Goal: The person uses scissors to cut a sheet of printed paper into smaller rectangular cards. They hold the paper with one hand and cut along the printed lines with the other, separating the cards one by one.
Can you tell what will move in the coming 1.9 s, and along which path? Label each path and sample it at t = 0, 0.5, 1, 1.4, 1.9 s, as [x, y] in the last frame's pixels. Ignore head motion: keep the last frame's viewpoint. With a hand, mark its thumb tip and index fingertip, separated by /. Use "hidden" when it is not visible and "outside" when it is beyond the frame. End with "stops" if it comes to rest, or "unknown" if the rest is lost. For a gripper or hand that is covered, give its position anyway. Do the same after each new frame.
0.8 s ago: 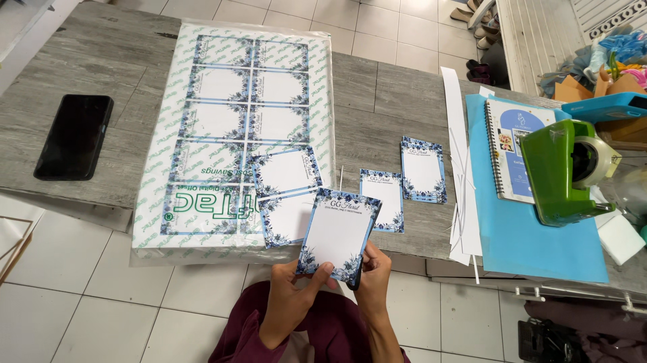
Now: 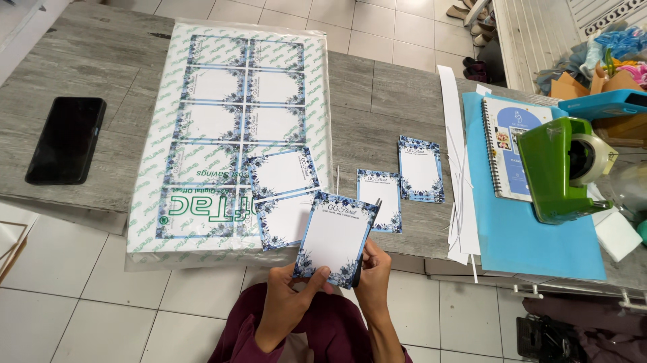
black-handled scissors: [363, 254] [440, 222] [489, 235] [426, 205] [414, 201]
blue floral-bordered card: [335, 238] [323, 232] [367, 205] [378, 198] [378, 198]
left hand: [328, 267]/[330, 284] [321, 263]/[324, 279] [357, 230]/[370, 252] [385, 240]/[388, 254] [389, 229]/[377, 204]
right hand: [342, 252]/[341, 250] [413, 230]/[421, 232] [468, 243]/[499, 238] [402, 213]/[427, 215] [388, 209]/[412, 207]

